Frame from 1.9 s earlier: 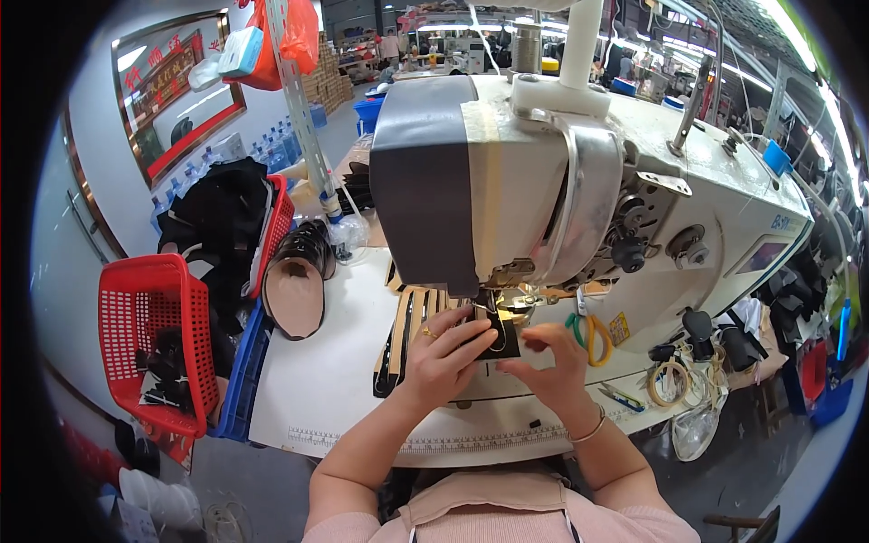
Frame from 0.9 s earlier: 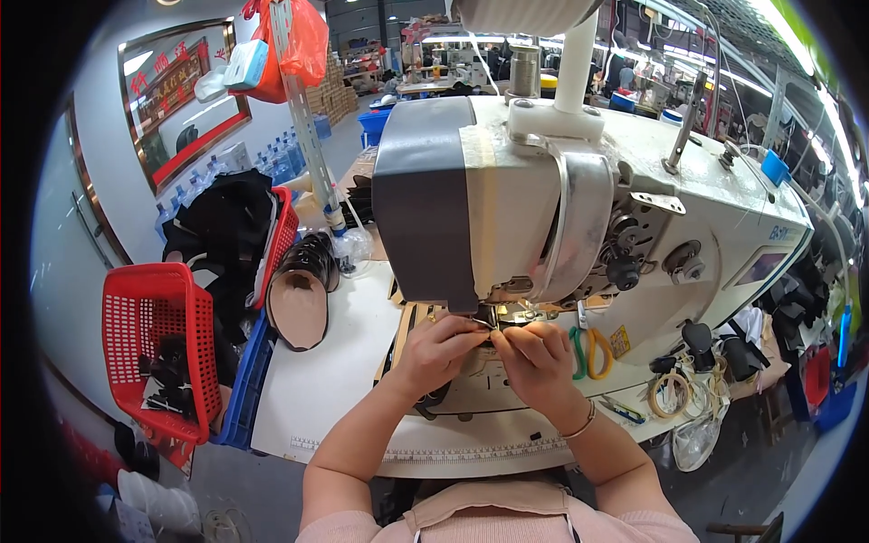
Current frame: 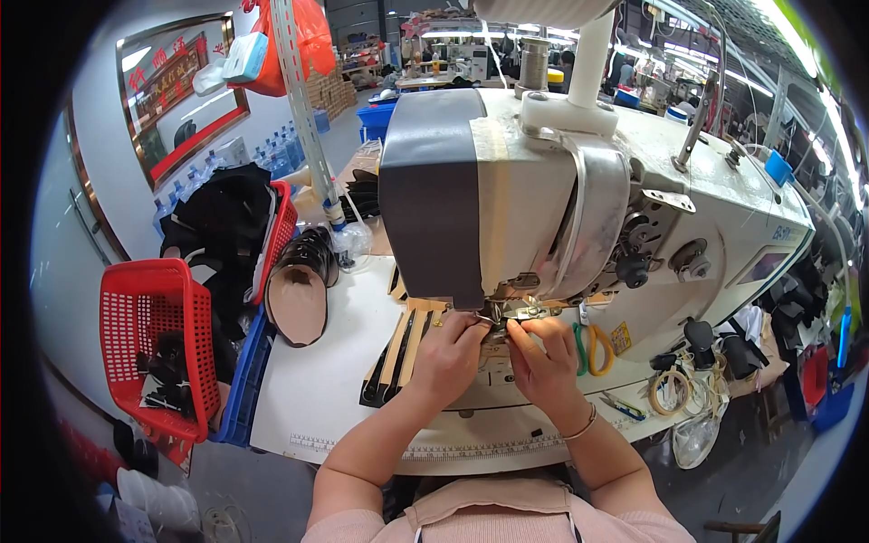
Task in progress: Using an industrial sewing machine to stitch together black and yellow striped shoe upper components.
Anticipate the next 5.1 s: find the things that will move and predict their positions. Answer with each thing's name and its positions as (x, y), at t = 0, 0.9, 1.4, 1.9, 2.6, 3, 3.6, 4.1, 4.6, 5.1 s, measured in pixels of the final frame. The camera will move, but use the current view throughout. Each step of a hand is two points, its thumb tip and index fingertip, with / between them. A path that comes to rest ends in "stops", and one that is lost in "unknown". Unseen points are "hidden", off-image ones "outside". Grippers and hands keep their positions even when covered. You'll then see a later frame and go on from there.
black and yellow striped shoe upper: (414, 339) (438, 372) (457, 391) (491, 398) (492, 387) (495, 386) (514, 377) (513, 375) (514, 371) (531, 362)
left hand: (477, 336)/(485, 327) (475, 311)/(476, 294) (484, 317)/(489, 287) (492, 327)/(492, 312) (481, 326)/(480, 321) (482, 324)/(479, 321) (489, 337)/(482, 332) (485, 331)/(478, 327) (481, 317)/(481, 312) (491, 377)/(510, 358)
right hand: (515, 342)/(515, 325) (515, 356)/(516, 335) (507, 357)/(512, 330) (526, 353)/(528, 333) (523, 361)/(522, 335) (518, 352)/(518, 328) (523, 350)/(526, 318) (523, 345)/(522, 316) (537, 323)/(542, 303) (499, 417)/(531, 377)

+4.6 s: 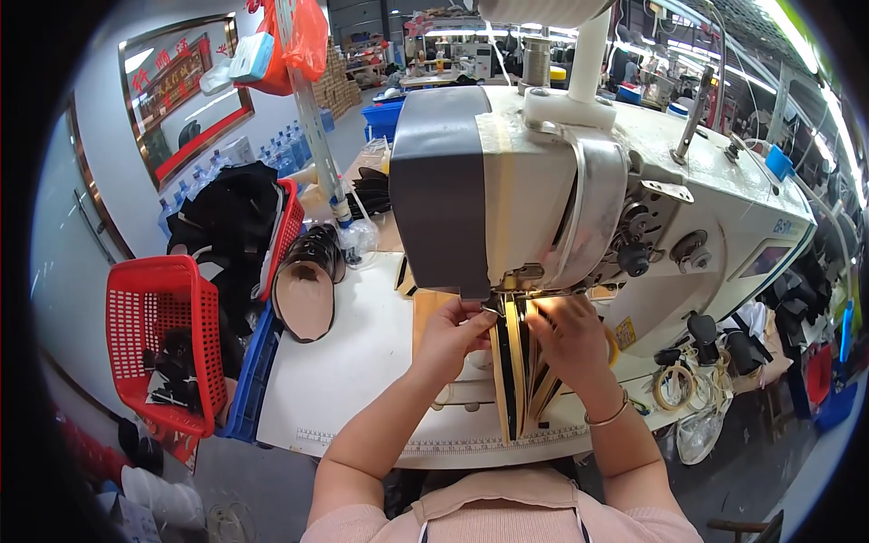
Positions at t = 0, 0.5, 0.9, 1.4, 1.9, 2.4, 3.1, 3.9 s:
black and yellow striped shoe upper: (520, 364) (536, 355) (541, 362) (538, 355) (541, 348) (535, 326) (527, 304) (439, 305)
left hand: (487, 311)/(487, 306) (497, 370)/(515, 350) (499, 374)/(516, 359) (495, 358)/(510, 341) (497, 396)/(515, 394) (491, 350)/(505, 340) (482, 326)/(492, 321) (427, 318)/(437, 294)
right hand: (542, 316)/(547, 297) (505, 410)/(536, 370) (584, 404)/(571, 391) (579, 387)/(566, 374) (587, 385)/(579, 374) (586, 347)/(570, 329) (580, 317)/(566, 301) (472, 390)/(480, 359)

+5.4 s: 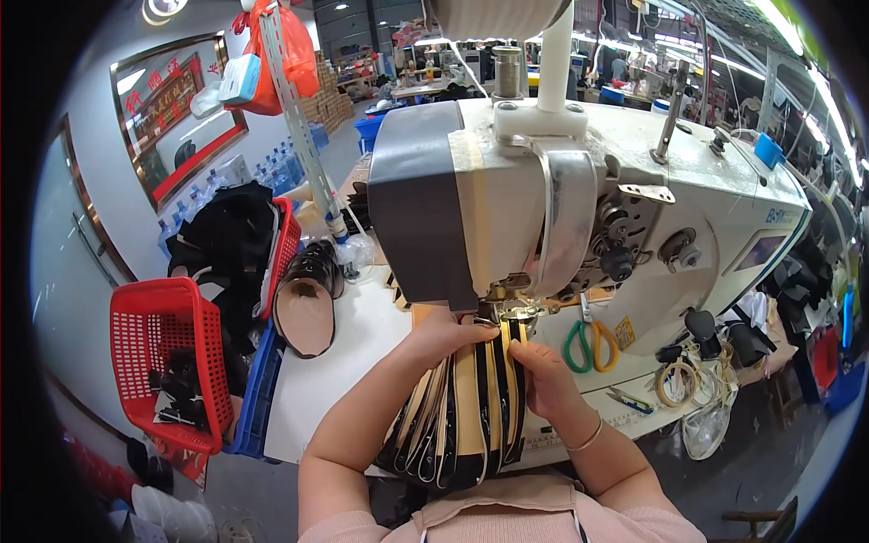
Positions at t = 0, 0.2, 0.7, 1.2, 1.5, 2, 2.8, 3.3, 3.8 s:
black and yellow striped shoe upper: (462, 400) (462, 400) (472, 376) (481, 391) (479, 378) (473, 363) (461, 337) (448, 326) (418, 329)
left hand: (496, 327)/(494, 318) (494, 333)/(491, 309) (497, 451)/(509, 427) (500, 464)/(515, 453) (497, 443)/(514, 433) (486, 413)/(502, 402) (480, 363)/(495, 351) (475, 352)/(491, 339) (471, 338)/(484, 331)
right hand: (518, 340)/(500, 350) (518, 348)/(501, 354) (523, 453)/(514, 448) (523, 457)/(515, 450) (521, 437)/(512, 432) (511, 410)/(501, 403) (509, 356)/(498, 356) (516, 356)/(521, 347) (510, 347)/(503, 334)

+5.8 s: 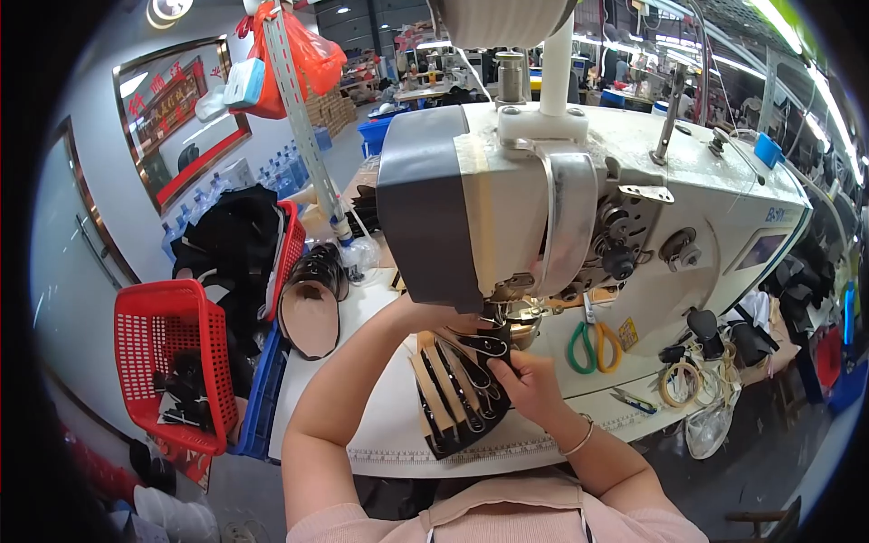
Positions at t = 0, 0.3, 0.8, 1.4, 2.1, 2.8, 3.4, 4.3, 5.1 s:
black and yellow striped shoe upper: (462, 380) (481, 396) (494, 390) (518, 379) (515, 382) (518, 374) (523, 366) (527, 361) (514, 321)
left hand: (483, 327)/(495, 290) (488, 327)/(488, 303) (485, 324)/(486, 307) (489, 327)/(484, 326) (495, 346)/(490, 331) (503, 340)/(492, 318) (512, 381)/(500, 361) (500, 400)/(504, 398) (483, 331)/(485, 315)
right hand: (494, 363)/(495, 367) (511, 356)/(509, 368) (523, 349)/(529, 363) (564, 321)/(559, 311) (532, 346)/(526, 328) (530, 327)/(524, 312) (556, 338)/(567, 316) (584, 390)/(571, 367) (571, 301)/(583, 316)

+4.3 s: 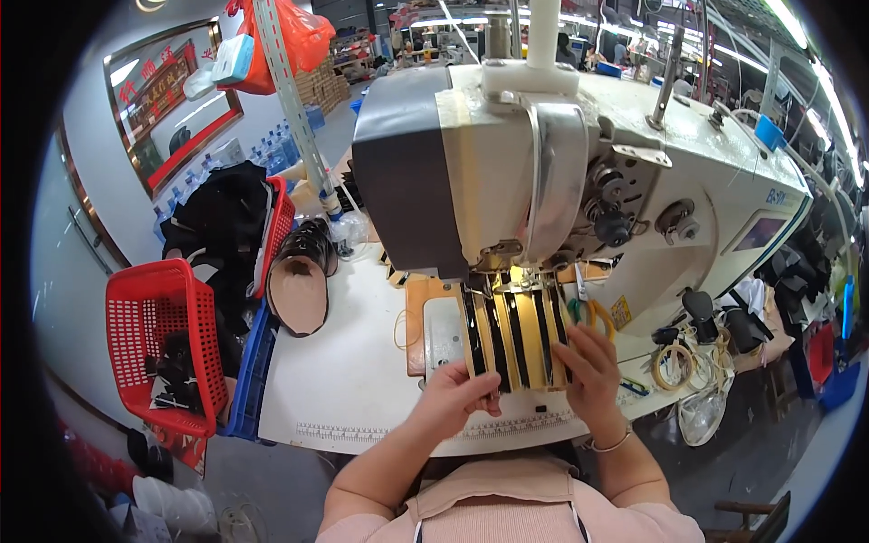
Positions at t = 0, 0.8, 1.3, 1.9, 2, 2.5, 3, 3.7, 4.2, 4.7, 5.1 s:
black and yellow striped shoe upper: (516, 333) (503, 289) (526, 330) (528, 328) (526, 323) (524, 311) (519, 304) (512, 280) (402, 355) (471, 388) (481, 373)
left hand: (488, 372)/(493, 370) (469, 299)/(472, 283) (484, 361)/(497, 351) (490, 369)/(493, 365) (487, 362)/(490, 358) (484, 335)/(485, 334) (487, 325)/(485, 315) (456, 244)/(464, 247) (480, 384)/(491, 381) (480, 339)/(475, 338) (479, 295)/(482, 283)
right hand: (575, 365)/(561, 340) (562, 269)/(574, 286) (589, 348)/(579, 333) (592, 347)/(582, 335) (587, 342)/(579, 331) (591, 327)/(575, 309) (584, 309)/(572, 294) (562, 288)/(554, 271) (468, 350)/(464, 340) (517, 336)/(513, 340) (524, 301)/(506, 309)

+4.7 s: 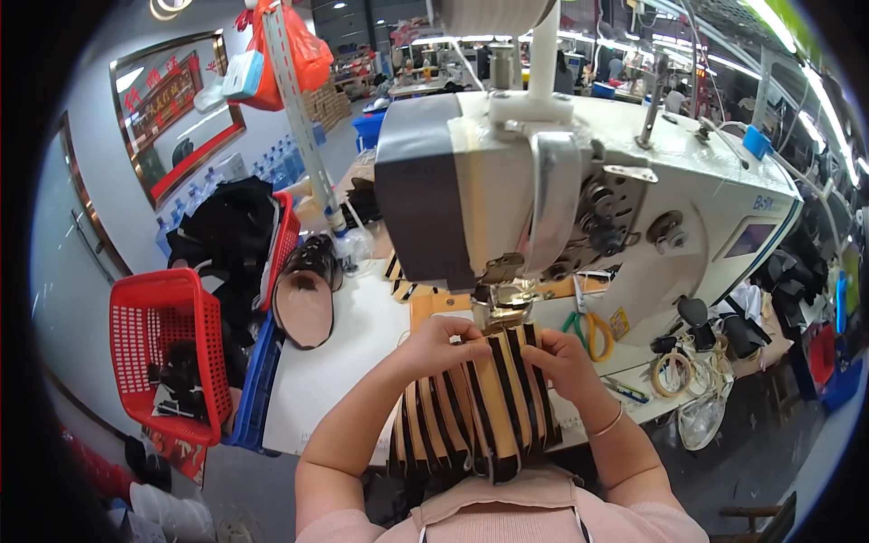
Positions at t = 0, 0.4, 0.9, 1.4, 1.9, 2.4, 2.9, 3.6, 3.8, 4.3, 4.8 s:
black and yellow striped shoe upper: (478, 400) (488, 386) (479, 381) (497, 377) (494, 369) (487, 352) (481, 334) (481, 331) (480, 327) (477, 316) (476, 312)
left hand: (487, 353)/(481, 352) (486, 311)/(488, 299) (489, 326)/(481, 300) (494, 446)/(510, 431) (501, 440)/(516, 425) (489, 402)/(508, 385) (481, 362)/(501, 342) (482, 366)/(493, 356) (481, 358)/(493, 350) (477, 339)/(488, 328) (470, 327)/(483, 318)
right hand: (523, 350)/(519, 354) (529, 316)/(512, 324) (530, 331)/(527, 337) (534, 432)/(527, 413) (543, 416)/(532, 401) (535, 379)/(525, 368) (529, 339)/(521, 329) (520, 363)/(512, 364) (517, 356)/(512, 356) (513, 339)/(505, 333) (512, 336)/(503, 322)

